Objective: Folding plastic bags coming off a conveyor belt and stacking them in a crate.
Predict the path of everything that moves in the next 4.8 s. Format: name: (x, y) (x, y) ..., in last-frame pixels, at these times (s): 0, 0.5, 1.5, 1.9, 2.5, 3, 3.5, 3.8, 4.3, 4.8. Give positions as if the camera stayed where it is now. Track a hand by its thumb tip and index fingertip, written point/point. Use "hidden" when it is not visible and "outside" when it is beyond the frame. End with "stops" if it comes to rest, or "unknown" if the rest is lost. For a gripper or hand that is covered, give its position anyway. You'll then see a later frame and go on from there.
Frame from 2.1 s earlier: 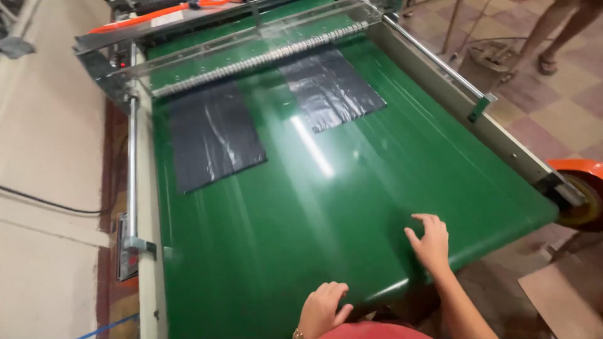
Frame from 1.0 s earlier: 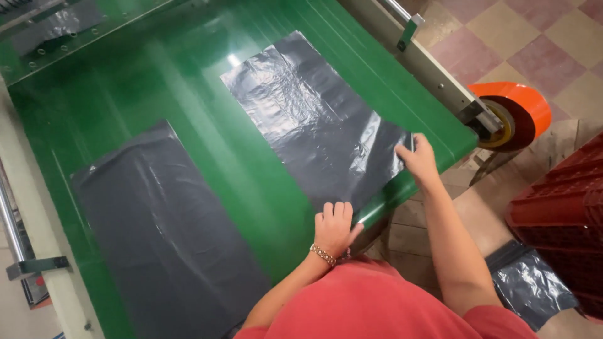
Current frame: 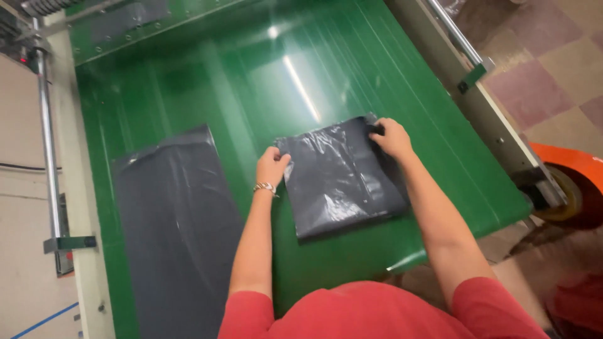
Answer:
black plastic bag: (339, 177) (341, 172) (343, 204) (353, 208) (371, 208) (364, 205) stops
black plastic bag: (177, 235) (177, 235) (177, 235) (177, 235) (177, 235) (177, 235) (181, 251) (172, 255) (174, 250) (173, 245)
left hand: (290, 157)/(281, 155) (340, 177)/(331, 166) (297, 223)/(281, 200) (312, 249)/(309, 250) (349, 201)/(336, 206) (330, 237)/(313, 219) (271, 334)/(234, 311) (267, 326)/(238, 307) (247, 320)/(243, 306) outside
right hand: (370, 137)/(375, 128) (358, 131)/(362, 122) (393, 219)/(385, 218) (343, 250)/(330, 226) (386, 219)/(383, 220) (377, 236)/(382, 229) (258, 300)/(245, 280) (253, 306)/(236, 283) (249, 303)/(218, 305) (234, 291)/(217, 304)

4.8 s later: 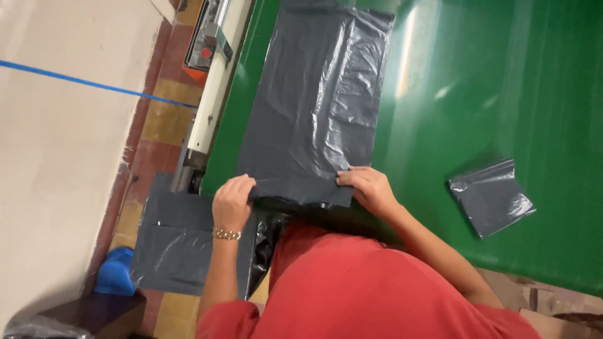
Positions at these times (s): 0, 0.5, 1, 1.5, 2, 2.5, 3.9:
black plastic bag: (316, 108) (334, 113) (344, 103) (349, 90) (350, 85) (353, 85) (350, 116)
left hand: (246, 191)/(254, 183) (267, 183)/(272, 175) (313, 47)/(307, 44) (297, 70)/(284, 71) (285, 117)/(283, 109) (351, 123)/(341, 98) (300, 134)/(300, 126)
right hand: (355, 184)/(338, 184) (382, 209)/(382, 211) (409, 74)/(410, 79) (398, 89)/(417, 81) (398, 130)/(410, 110) (399, 92)/(418, 68) (380, 151)/(377, 144)

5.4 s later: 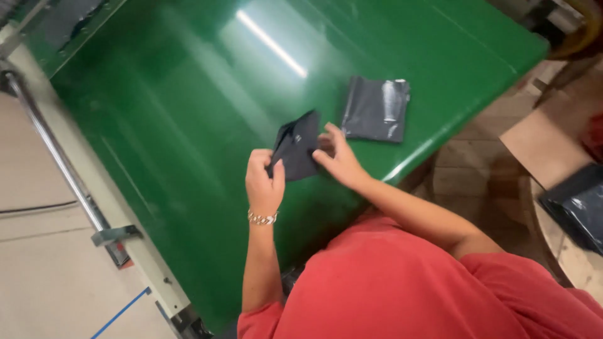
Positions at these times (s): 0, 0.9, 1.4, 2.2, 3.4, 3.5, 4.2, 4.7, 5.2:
black plastic bag: (376, 109) (376, 135) (407, 129) outside hidden hidden hidden hidden hidden
black plastic bag: (298, 147) (384, 103) (420, 105) outside hidden hidden hidden hidden hidden
left hand: (278, 159)/(271, 162) (360, 98)/(350, 90) (403, 102)/(395, 92) (488, 168)/(491, 159) (385, 177)/(383, 176) (375, 183)/(372, 181) (309, 219)/(306, 218) (324, 220)/(319, 219) (382, 194)/(381, 173)
right hand: (315, 152)/(327, 127) (401, 109)/(420, 78) (421, 118)/(459, 68) outside (514, 142)/(506, 146) (452, 146)/(453, 138) (355, 150)/(354, 150) (384, 133)/(383, 122) (410, 77)/(428, 54)

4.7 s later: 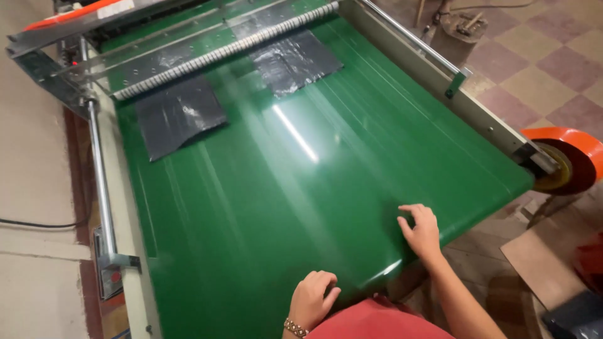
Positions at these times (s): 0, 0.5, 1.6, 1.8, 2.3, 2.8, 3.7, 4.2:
black plastic bag: (294, 58) (294, 58) (376, 156) (386, 179) (367, 197) (368, 191) (379, 203) (390, 199)
left hand: (338, 289)/(333, 286) (394, 275)/(397, 254) (385, 246)/(381, 242) (377, 254)/(374, 251) (322, 183)/(312, 190) (320, 176)/(312, 181) (304, 198)/(329, 195) (368, 206)/(355, 190)
right hand: (400, 218)/(401, 209) (424, 178)/(440, 164) (471, 195)/(455, 181) (482, 221)/(465, 207) (396, 157)/(400, 155) (392, 150)/(399, 143) (428, 204)/(423, 201) (397, 215)/(392, 192)

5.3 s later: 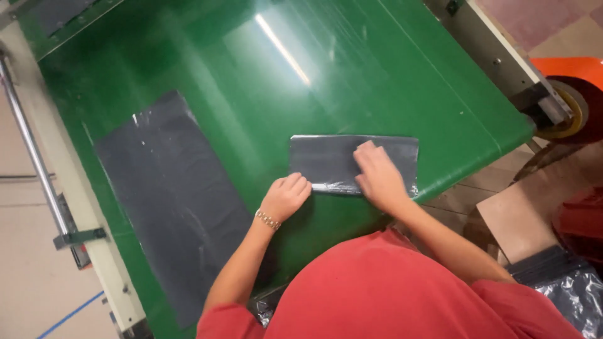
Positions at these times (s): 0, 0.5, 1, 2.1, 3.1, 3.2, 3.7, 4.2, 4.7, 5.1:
black plastic bag: (351, 166) (334, 183) (344, 166) (338, 170) stops
black plastic bag: (174, 202) (174, 202) (174, 202) (181, 222) (210, 216) (214, 206) (222, 186) (221, 186) (213, 209) (215, 219)
left hand: (312, 193)/(310, 182) (324, 174)/(331, 185) (319, 163)/(306, 169) (237, 280)/(236, 269) (150, 275)/(148, 271) (140, 239)/(137, 236) (135, 183)/(132, 185) (137, 187)/(115, 189) (115, 231)/(150, 213) (150, 258)/(131, 248)
right hand: (357, 177)/(357, 150) (339, 213)/(328, 210) (358, 168)/(356, 168) (241, 264)/(218, 265) (260, 222)/(254, 217) (248, 195)/(242, 191) (200, 143)/(207, 129) (196, 145)/(198, 125) (214, 196)/(203, 196) (233, 227)/(223, 231)

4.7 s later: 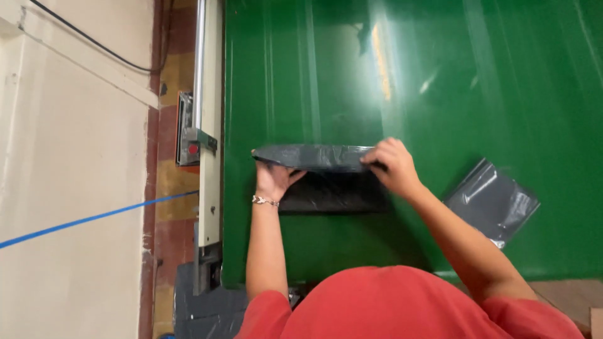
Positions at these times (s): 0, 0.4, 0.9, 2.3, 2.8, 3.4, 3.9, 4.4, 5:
black plastic bag: (493, 202) (493, 202) (493, 202) (493, 202) (505, 203) (478, 206) outside outside outside
black plastic bag: (325, 174) (324, 186) (322, 188) (373, 198) (498, 204) (483, 200) outside outside outside
left hand: (253, 150)/(291, 149) (269, 192)/(254, 173) (279, 208)/(278, 208) (373, 187)/(363, 182) (493, 193)/(479, 187) (500, 192)/(483, 179) outside outside outside
right hand: (368, 165)/(364, 160) (370, 204)/(363, 203) (355, 223)/(355, 213) (397, 227)/(398, 215) (550, 224)/(599, 216) (528, 218)/(565, 204) outside outside outside

